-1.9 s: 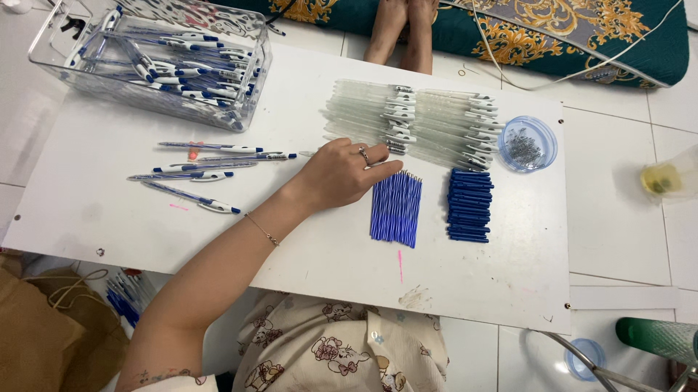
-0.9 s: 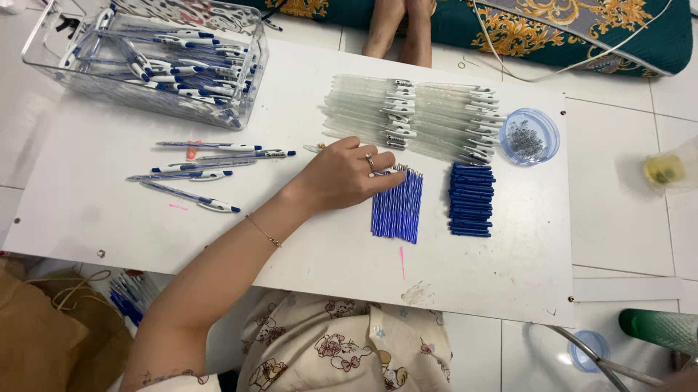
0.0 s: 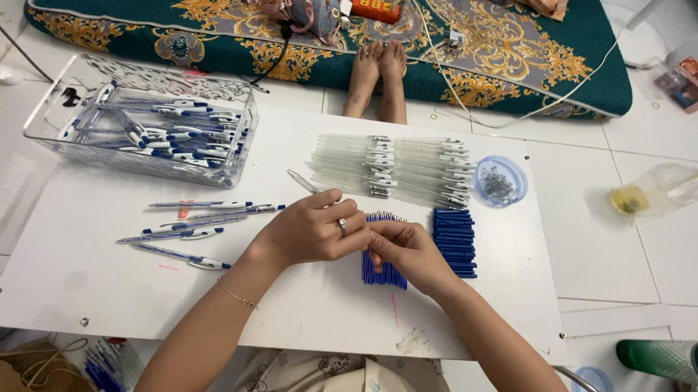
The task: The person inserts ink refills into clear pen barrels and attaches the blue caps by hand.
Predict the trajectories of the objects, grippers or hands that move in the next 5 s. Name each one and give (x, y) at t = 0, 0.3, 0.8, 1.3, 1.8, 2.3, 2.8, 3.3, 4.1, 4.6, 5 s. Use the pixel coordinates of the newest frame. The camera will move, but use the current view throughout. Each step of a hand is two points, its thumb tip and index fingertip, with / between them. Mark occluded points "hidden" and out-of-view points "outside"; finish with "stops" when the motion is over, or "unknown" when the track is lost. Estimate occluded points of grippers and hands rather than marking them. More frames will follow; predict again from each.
clear pen barrel with white clip: (325, 197) (304, 184) (292, 192) (297, 196) (334, 221) (333, 214) (334, 149) hidden hidden hidden hidden
blue ink refill: (373, 231) (385, 214) (404, 220) hidden hidden hidden hidden hidden hidden hidden hidden
clear pen with white clip: (236, 211) (236, 211) (236, 211) (236, 211) (236, 211) (236, 211) (236, 211) (236, 211) (236, 211) (247, 216) (383, 201)
left hand: (372, 222)/(356, 229) (366, 208)/(366, 198) (347, 187)/(337, 196) (352, 195)/(342, 203) (385, 231)/(372, 232) (390, 225)/(381, 214) (357, 159)/(364, 146) (385, 147)/(380, 143) (387, 138)/(380, 142) (259, 219)/(255, 208) (379, 205)/(383, 193)
right hand: (367, 236)/(356, 231) (411, 223)/(404, 222) (414, 243)/(420, 249) (381, 276)/(385, 277) (388, 239)/(389, 226) (434, 207)/(439, 195) (524, 178)/(520, 174) (520, 175)/(517, 170) (516, 175)/(513, 171) (509, 173)/(508, 168) (442, 200)/(440, 190)

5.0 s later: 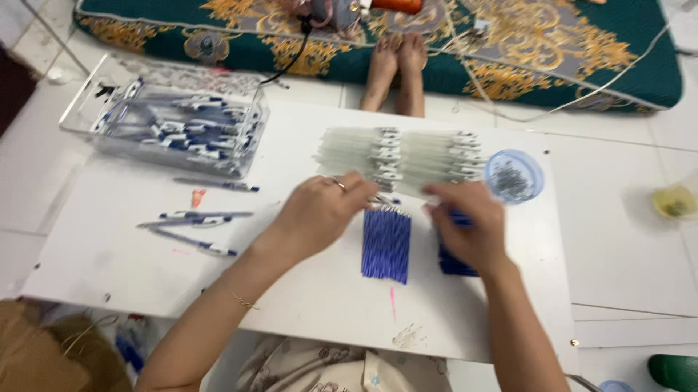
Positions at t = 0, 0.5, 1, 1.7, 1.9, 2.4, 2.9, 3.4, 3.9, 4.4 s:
clear pen with white clip: (351, 196) (367, 204) (333, 188) (326, 196) (329, 195) (326, 195) (324, 197) (325, 197) (340, 212) (323, 204)
blue ink refill: hidden hidden (431, 202) (407, 204) (410, 204) (409, 203) (409, 205) (409, 204) (417, 232) hidden
left hand: (366, 202)/(369, 190) (389, 211)/(390, 211) (352, 196)/(386, 190) (358, 203)/(383, 198) (359, 204)/(384, 199) (361, 205)/(386, 198) (363, 207)/(388, 199) (362, 206)/(387, 201) (378, 224)/(396, 224) (369, 215)/(388, 215)
right hand: (431, 198)/(427, 188) (406, 210)/(405, 218) (476, 211)/(481, 207) (463, 266)/(461, 259) (463, 265)/(460, 260) (450, 275)/(459, 256) (449, 276)/(465, 252) (451, 274)/(465, 255) (433, 262)/(435, 238) (447, 227)/(445, 226)

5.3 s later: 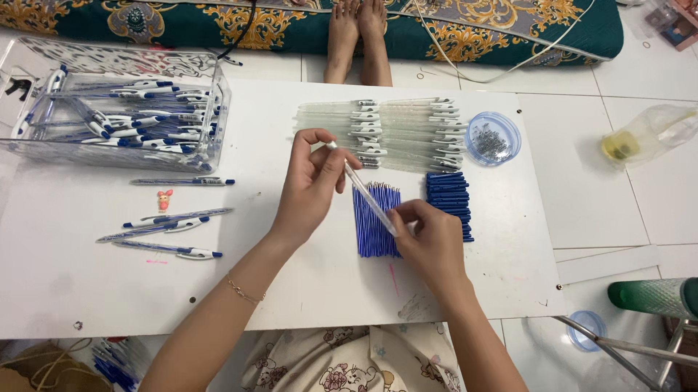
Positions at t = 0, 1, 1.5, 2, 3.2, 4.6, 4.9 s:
clear pen with white clip: (363, 191) (402, 190) (498, 132) (446, 120) hidden hidden hidden
clear pen with white clip: (183, 182) (183, 182) (183, 182) (183, 182) (180, 183) (380, 192) (377, 192)
blue pen cap: (229, 182) (229, 182) (229, 182) hidden hidden hidden (333, 174)
left hand: (339, 153)/(333, 143) (381, 190)/(395, 193) (367, 178)/(377, 175) (245, 194)/(248, 185) (228, 186)/(232, 178) (345, 169)/(335, 173) (334, 158)/(325, 181)
right hand: (391, 216)/(393, 207) (414, 180)/(406, 166) (485, 144)/(483, 145) (446, 137)/(439, 109) (363, 157)/(356, 153) (377, 189)/(360, 195) (378, 188)/(363, 190)

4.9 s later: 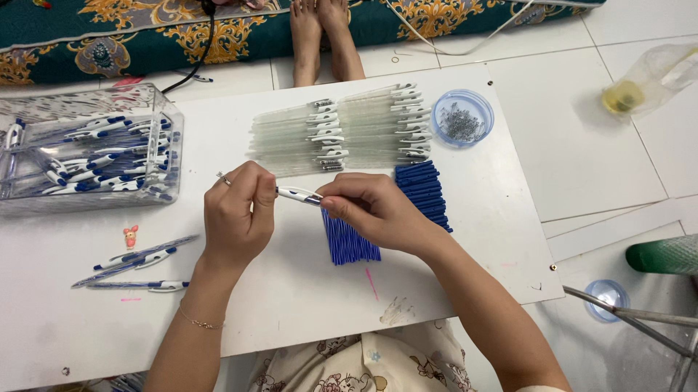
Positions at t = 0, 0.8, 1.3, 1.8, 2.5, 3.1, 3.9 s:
clear pen with white clip: (324, 201) (323, 194) (355, 170) (404, 126) (407, 130) (448, 124) (409, 177)
blue pen cap: (275, 189) (284, 155) (312, 175) (299, 168) (300, 168) (301, 170) (306, 166)
blue ink refill: hidden hidden hidden (320, 182) (318, 185) (330, 187) (344, 184)
left hand: (270, 174)/(271, 197) (270, 173)/(270, 168) (306, 190)/(316, 193) (303, 197)/(305, 191) (302, 195)/(305, 191) (309, 201)/(308, 195) (325, 201)/(314, 197)
right hand: (324, 197)/(310, 201) (328, 191)/(315, 181) (342, 168)/(331, 181) (406, 130)/(378, 141) (387, 140)/(382, 125) (427, 113)/(428, 114) (376, 178)/(370, 169)

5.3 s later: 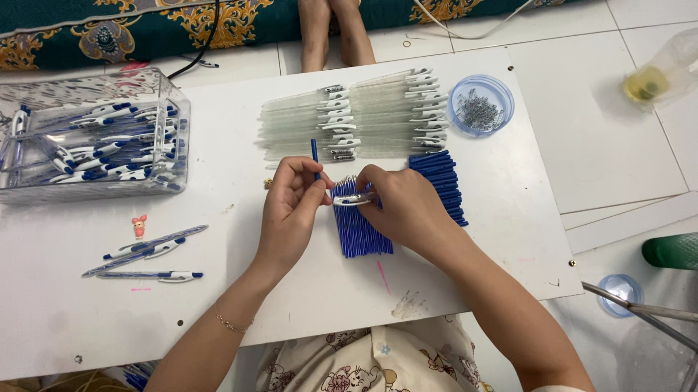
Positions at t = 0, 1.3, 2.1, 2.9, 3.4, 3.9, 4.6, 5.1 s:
clear pen with white clip: (373, 197) (504, 139) (436, 98) hidden hidden hidden hidden hidden
blue pen cap: (315, 156) (322, 157) (285, 148) (241, 135) (254, 133) (374, 212) (466, 163) (458, 154)
left hand: (320, 183)/(320, 171) (326, 185)/(326, 176) (282, 165)/(295, 150) (246, 152)/(252, 143) (260, 148)/(265, 141) (364, 212)/(366, 204) (162, 155)/(173, 130) (114, 165)/(129, 147)
right hand: (369, 204)/(361, 189) (489, 147)/(482, 140) (421, 112)/(403, 105) (332, 136)/(322, 128) (322, 136)/(314, 126) (382, 214)/(378, 208) (482, 163)/(472, 158) (469, 155)/(461, 149)

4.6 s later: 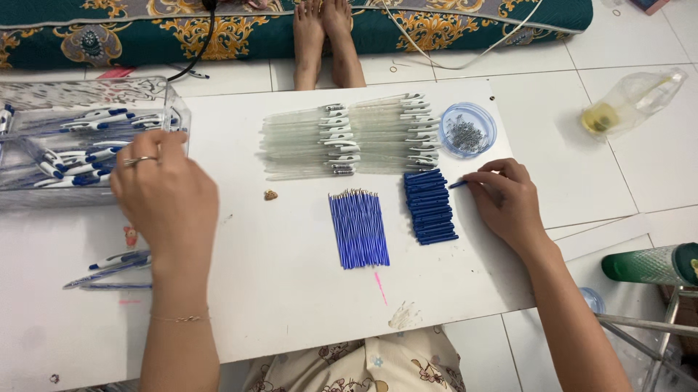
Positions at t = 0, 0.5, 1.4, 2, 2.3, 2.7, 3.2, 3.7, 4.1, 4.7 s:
blue pen cap: (460, 183) (453, 174) (455, 173) (457, 173) (457, 173) (456, 171) (455, 171) (399, 189) (367, 188) (367, 187)
clear pen with white clip and blue cap: hidden hidden hidden (120, 112) (140, 118) (327, 211) (327, 226) (297, 241) (293, 243) (291, 242)
bunch of blue ink refills: (359, 230) (359, 230) (359, 230) (359, 230) (359, 230) (359, 230) (350, 234) (323, 247) stops
left hand: (171, 165)/(184, 140) (115, 172)/(130, 154) (146, 178)/(155, 154) (128, 125)/(128, 113) (143, 124)/(147, 119) (338, 189)/(350, 192) (341, 249)/(380, 239) (318, 262)/(353, 255) (312, 262)/(350, 255) (318, 249)/(345, 248)
right hand: (474, 183)/(466, 178) (463, 175)/(456, 170) (468, 174)/(461, 168) (469, 177)/(461, 168) (469, 177)/(461, 169) (469, 176)/(463, 167) (467, 177)/(463, 168) (418, 187)/(412, 184) (381, 187)/(379, 185) (381, 186)/(378, 183)

